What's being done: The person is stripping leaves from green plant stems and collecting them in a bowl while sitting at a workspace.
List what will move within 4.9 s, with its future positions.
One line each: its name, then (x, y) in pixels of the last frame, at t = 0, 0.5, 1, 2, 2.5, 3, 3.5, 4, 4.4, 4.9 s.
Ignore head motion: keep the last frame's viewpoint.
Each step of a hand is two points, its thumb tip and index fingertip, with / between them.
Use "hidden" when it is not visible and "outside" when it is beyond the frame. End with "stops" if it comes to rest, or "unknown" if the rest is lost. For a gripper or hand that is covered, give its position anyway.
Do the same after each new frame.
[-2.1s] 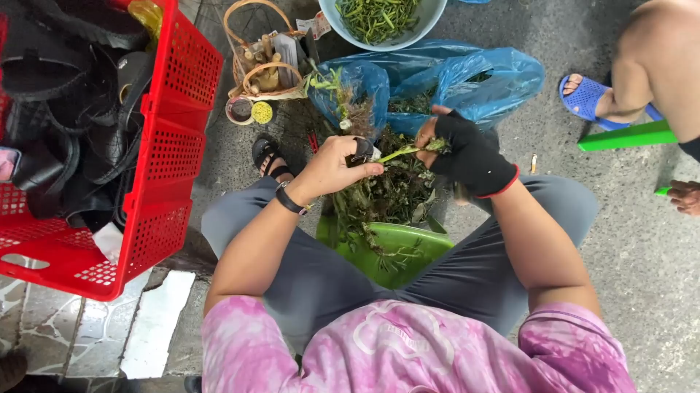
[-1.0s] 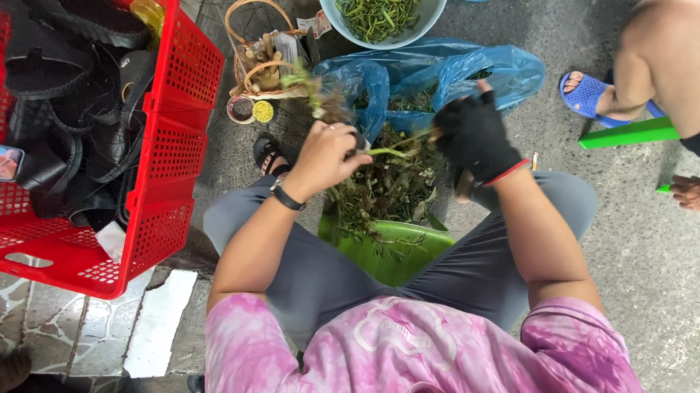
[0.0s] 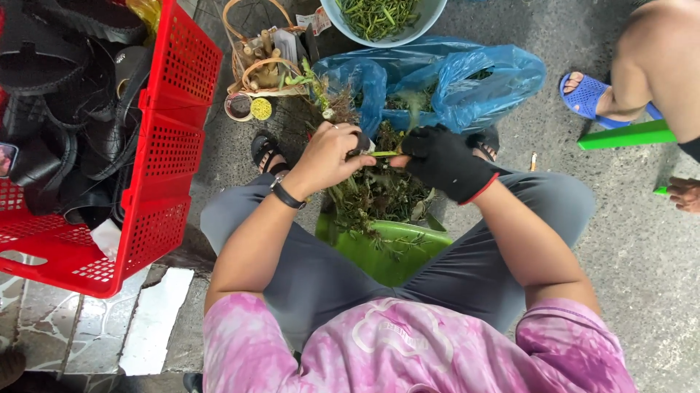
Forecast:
leafy green plant stem: (359, 144) (352, 139) (349, 137) (345, 130) (341, 122) (334, 119) (323, 113) (351, 120) (351, 126) (352, 128)
left hand: (377, 158)/(360, 162) (363, 149)/(342, 154) (357, 149)/(339, 151) (358, 138)/(337, 144) (354, 131)/(337, 134) (346, 127)/(329, 133) (333, 121)/(318, 128) (358, 131)/(346, 129) (358, 132)/(349, 129) (364, 136)/(358, 135)
right hand: (392, 164)/(409, 158) (413, 164)/(419, 155) (401, 158)/(414, 148) (400, 150)/(393, 152) (384, 155)/(393, 176) (385, 157)/(394, 178) (418, 161)/(429, 155) (397, 142)/(407, 138) (416, 148)/(413, 136) (398, 135)/(403, 127)

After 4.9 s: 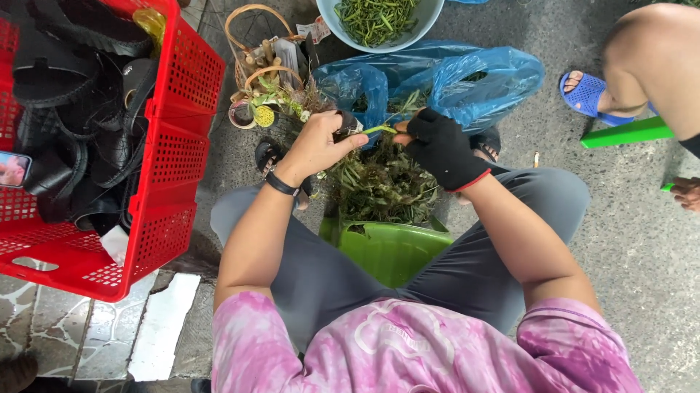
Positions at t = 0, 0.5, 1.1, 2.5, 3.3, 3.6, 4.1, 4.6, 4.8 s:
leafy green plant stem: (350, 129) (352, 145) (336, 140) (353, 138) (349, 138) (335, 132) (368, 129) (373, 132) (357, 137)
left hand: (362, 137)/(356, 135) (377, 153)/(368, 146) (360, 151)/(329, 148) (379, 149)/(358, 154) (379, 151)/(368, 144) (386, 154)/(364, 144) (393, 152)/(393, 116) (400, 155)/(378, 138) (392, 163)/(389, 136)
right hand: (395, 135)/(400, 127) (395, 132)/(398, 126) outside (412, 132)/(393, 113) (420, 125)/(416, 121) (395, 158)/(395, 164) (411, 142)/(404, 136) (422, 145)/(417, 149) (439, 125)/(443, 127)

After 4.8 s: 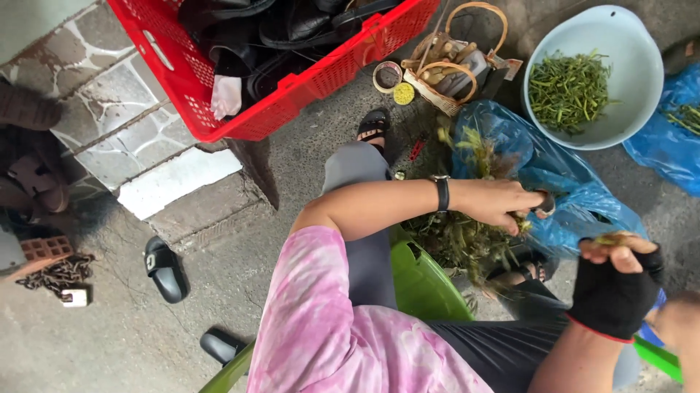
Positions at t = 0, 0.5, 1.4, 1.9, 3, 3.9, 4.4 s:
leafy green plant stem: (505, 191) (493, 183) (514, 159) (529, 164) (572, 211) (555, 172) (528, 220)
left hand: (516, 235)/(534, 214) (513, 223)/(500, 209) (533, 209)/(529, 198) (579, 223)/(562, 219) (514, 230)/(488, 214) (547, 189)/(518, 188) (520, 228)/(518, 222)
right hand: (613, 252)/(612, 256) (594, 236)/(596, 231) (526, 227)/(542, 210) (525, 210)/(547, 202) (627, 234)/(618, 227) (489, 248)/(490, 233) (541, 224)/(528, 232)

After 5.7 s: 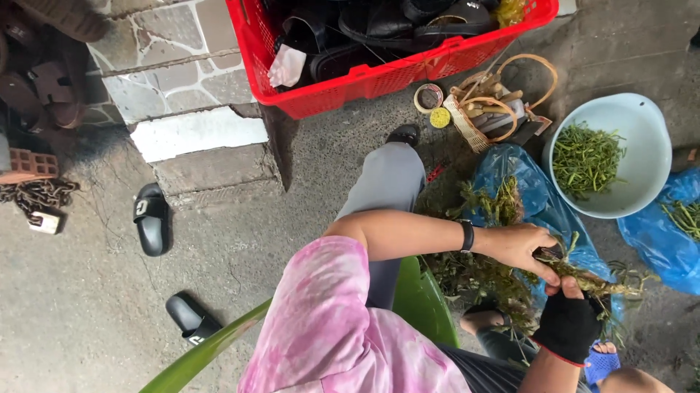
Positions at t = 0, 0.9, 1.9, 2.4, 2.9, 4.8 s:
leafy green plant stem: (547, 260) (539, 266) (536, 270) (542, 279) (542, 279) (505, 264)
left hand: (557, 284)/(530, 248) (543, 294)/(525, 265) (535, 296)/(520, 267) (541, 298)/(519, 266) (536, 300)/(517, 269) (499, 276)/(493, 265)
right hand: (573, 283)/(562, 292) (556, 290)/(550, 292) (544, 288)/(537, 298) (553, 294)/(540, 301) (540, 292)/(533, 293) (611, 318)/(614, 322)

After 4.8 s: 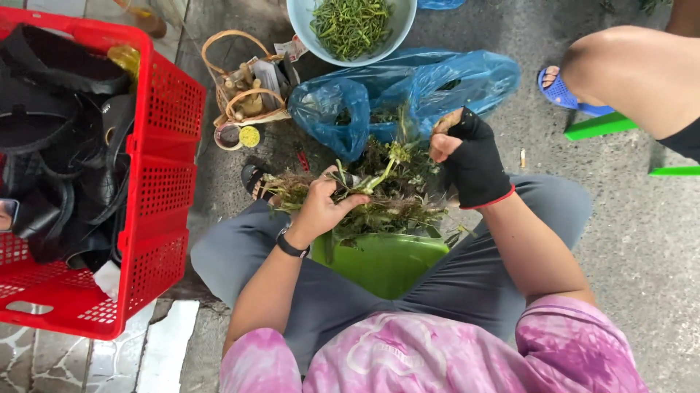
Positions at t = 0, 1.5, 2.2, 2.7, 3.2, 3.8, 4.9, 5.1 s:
leafy green plant stem: (355, 189) (341, 177) (331, 170) (337, 174) (337, 170) (343, 172) (328, 147) (331, 155)
left hand: (363, 201)/(352, 199) (347, 189)/(324, 191) (334, 179)/(322, 176) (349, 181)/(336, 176) (348, 179)/(333, 176) (350, 181)/(333, 179) (333, 161)/(319, 157) (335, 159)/(319, 156)
right hand: (430, 136)/(437, 133) (428, 162)/(428, 139) (436, 127)/(439, 124) (392, 167)/(398, 155) (394, 169)/(411, 169) (392, 175)/(406, 167) (393, 149)/(396, 134) (385, 155)/(391, 141)

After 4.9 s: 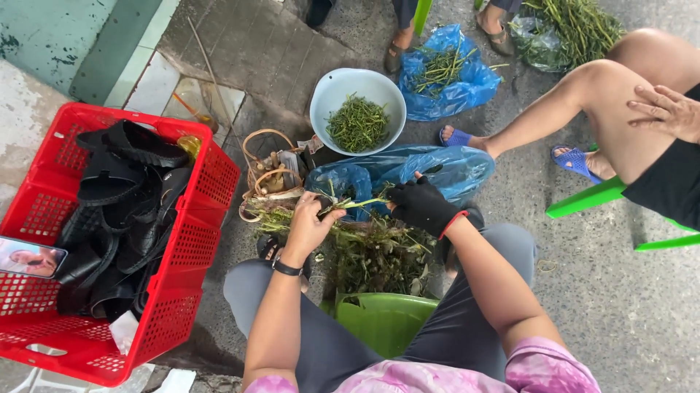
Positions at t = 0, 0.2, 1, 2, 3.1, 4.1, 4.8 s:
leafy green plant stem: (337, 205) (339, 211) (335, 205) (345, 222) (348, 232) (342, 228) (340, 222)
left hand: (341, 216)/(329, 213) (342, 214)/(329, 213) (342, 210)/(328, 213) (354, 230)/(340, 231) (354, 239)/(340, 242) (345, 231)/(341, 230) (350, 228)/(342, 228)
right hand: (389, 208)/(391, 198) (382, 209)/(387, 200) (414, 190)/(412, 174) (402, 201)/(400, 199) (381, 238)/(380, 228) (384, 218)/(382, 211) (414, 199)/(404, 194)

